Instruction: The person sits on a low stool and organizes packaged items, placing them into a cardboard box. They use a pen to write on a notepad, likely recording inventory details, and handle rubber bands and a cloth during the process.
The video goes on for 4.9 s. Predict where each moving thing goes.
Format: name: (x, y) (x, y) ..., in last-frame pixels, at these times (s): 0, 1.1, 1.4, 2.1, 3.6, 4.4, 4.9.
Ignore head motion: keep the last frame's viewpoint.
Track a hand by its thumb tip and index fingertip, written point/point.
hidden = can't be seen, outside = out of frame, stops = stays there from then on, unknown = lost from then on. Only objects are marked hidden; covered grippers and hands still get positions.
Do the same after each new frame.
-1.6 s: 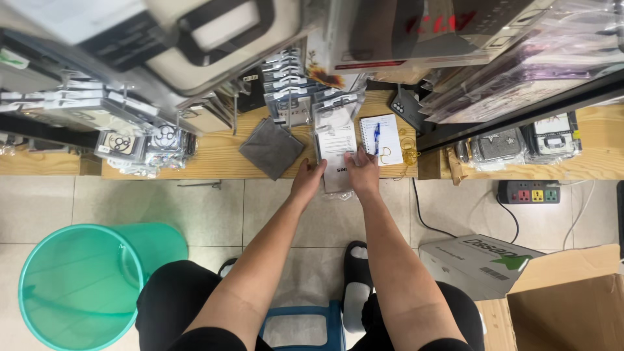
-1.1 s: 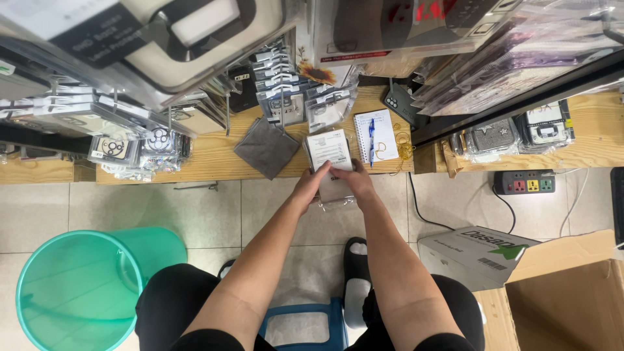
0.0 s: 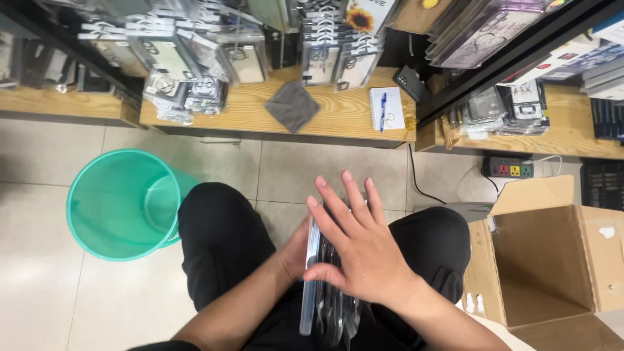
stack of packaged phone cases: (328, 278) (302, 282) (307, 280) (310, 278) (311, 274) stops
left hand: (305, 204)/(358, 199) (290, 224)/(341, 235) (296, 224)/(338, 238) (298, 227)/(310, 245) (299, 225)/(316, 237) (289, 223)/(328, 233) (282, 230)/(339, 233)
right hand: (306, 285)/(309, 205) (343, 288)/(353, 246) (343, 284)/(355, 242) (345, 281)/(354, 265) (336, 280)/(325, 270) (301, 305)/(319, 272) (313, 289)/(311, 275)

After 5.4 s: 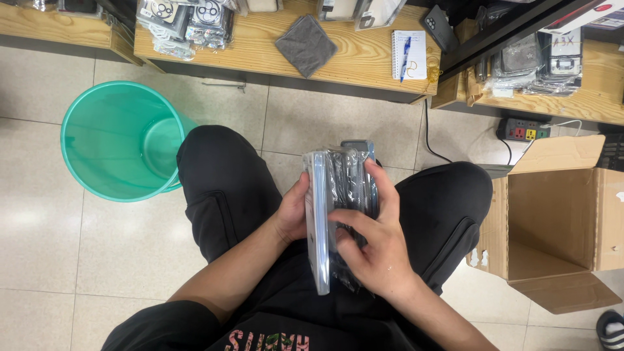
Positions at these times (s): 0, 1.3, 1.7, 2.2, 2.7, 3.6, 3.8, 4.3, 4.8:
stack of packaged phone cases: (338, 213) (330, 207) (329, 177) (343, 169) (360, 159) (292, 161) (299, 155) (327, 133) (319, 141)
left hand: (307, 180)/(334, 195) (346, 180)/(368, 193) (346, 178)/(367, 195) unknown
right hand: (345, 233)/(330, 228) (476, 96)/(466, 101) (452, 94)/(447, 94) (418, 84)/(421, 81) (467, 49)/(451, 56) (437, 126)/(433, 135) (437, 129)/(435, 136) (430, 73)/(430, 67) (429, 77)/(427, 83)

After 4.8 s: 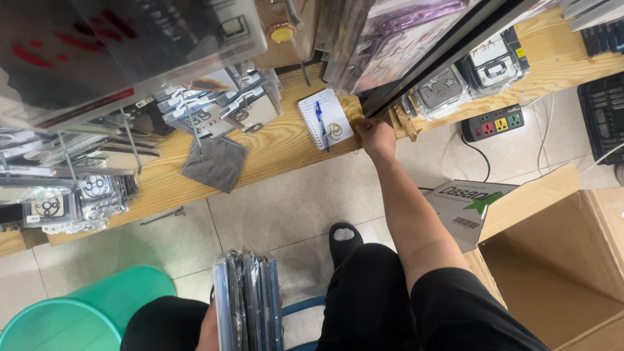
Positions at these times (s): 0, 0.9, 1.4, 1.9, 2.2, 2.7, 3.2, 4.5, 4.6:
stack of packaged phone cases: (248, 302) (261, 307) (271, 309) (277, 324) outside (263, 328) outside outside outside
yellow rubber band: hidden hidden (356, 138) (356, 171) (339, 224) (311, 261) (283, 299) outside outside
yellow rubber band: hidden hidden hidden hidden (347, 177) hidden hidden (277, 244) (277, 244)
left hand: (234, 287)/(273, 292) (237, 299)/(266, 296) (246, 302)/(279, 301) (247, 294)/(281, 297) (228, 324)/(283, 300) (222, 315)/(262, 297) outside outside outside
right hand: (359, 130)/(361, 133) (358, 136)/(364, 137) (352, 128)/(358, 131) (371, 168)/(368, 177) (352, 233)/(343, 240) (287, 305)/(289, 307) (300, 296)/(299, 306) outside outside

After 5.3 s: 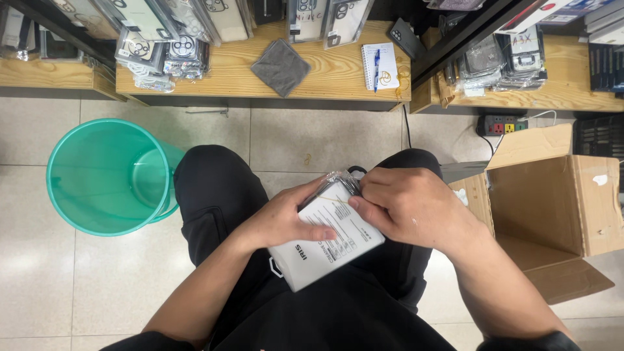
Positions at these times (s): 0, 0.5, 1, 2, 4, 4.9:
stack of packaged phone cases: (325, 234) (313, 225) (292, 221) (254, 224) (284, 174) (293, 175)
yellow rubber band: (333, 200) (332, 220) (330, 240) (266, 251) hidden hidden
yellow rubber band: (307, 159) (307, 159) (307, 159) (307, 159) (367, 124) hidden
left hand: (343, 245)/(340, 185) (319, 243)/(303, 169) (288, 209)/(297, 196) (226, 216)/(255, 218) (254, 188)/(276, 191) (278, 159)/(293, 164)
right hand: (354, 201)/(382, 219) (367, 223)/(376, 221) (354, 260)/(356, 262) (304, 183)/(312, 172) (365, 122)/(373, 119) (376, 92)/(368, 98)

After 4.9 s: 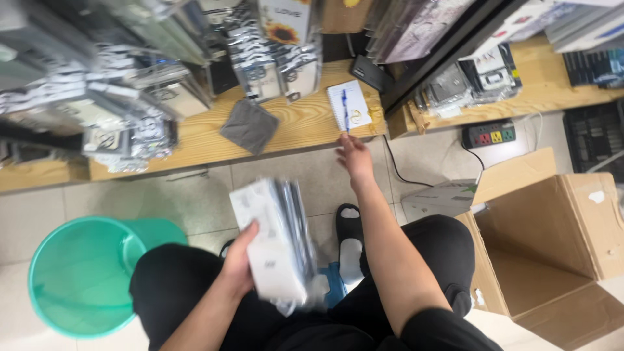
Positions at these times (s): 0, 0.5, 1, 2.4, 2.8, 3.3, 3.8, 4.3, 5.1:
stack of packaged phone cases: (276, 242) (288, 292) (272, 333) outside outside (402, 279) (587, 271) outside (536, 253)
open cardboard box: (531, 249) (531, 249) (531, 249) (531, 249) (531, 249) (531, 249) (531, 249) (531, 249) (510, 241)
yellow rubber band: hidden hidden (275, 322) hidden outside (360, 267) (513, 253) outside hidden
left hand: (256, 230)/(274, 229) (310, 266)/(294, 239) (261, 287)/(286, 273) (263, 286)/(304, 269) (297, 316)/(323, 314) (336, 244)/(347, 214) (442, 245)/(449, 225) (565, 224)/(554, 196) (467, 304)/(485, 278)
right hand: (347, 139)/(340, 143) (273, 271)/(302, 215) (288, 333)/(308, 258) outside outside outside/(431, 261) (580, 282)/(605, 226) outside (512, 249)/(504, 246)

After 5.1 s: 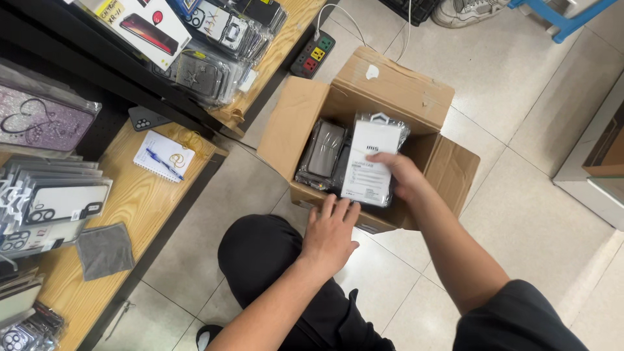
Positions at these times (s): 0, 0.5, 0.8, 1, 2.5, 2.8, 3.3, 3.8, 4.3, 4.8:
stack of packaged phone cases: (372, 161) (347, 184) (353, 188) (356, 190) (251, 250) (251, 250) hidden hidden hidden hidden
open cardboard box: (371, 151) (352, 176) (356, 182) (364, 180) (386, 160) stops
blue pen: (164, 163) (164, 163) (164, 163) (164, 163) (164, 163) (164, 163) (153, 151) (178, 152) (200, 153) (173, 156)
small white spiral notepad: (165, 156) (165, 156) (165, 156) (165, 156) (165, 156) (165, 156) (165, 156) (164, 152) (168, 151) (154, 145)
left hand: (358, 250)/(358, 213) (338, 256)/(340, 257) (319, 244)/(319, 245) (322, 248)/(321, 251) (252, 313)/(259, 297) (204, 329)/(196, 305) (212, 322)/(205, 308) (222, 316)/(219, 299) (222, 317)/(222, 299) (219, 322)/(216, 303)
right hand: (368, 163)/(373, 156) (347, 183)/(352, 185) (352, 189)/(357, 187) (357, 190)/(363, 187) (285, 218)/(285, 196) (171, 203)/(177, 196) (155, 168)/(157, 151) (165, 172)/(161, 166) (176, 175)/(173, 147) (168, 161)/(163, 153)

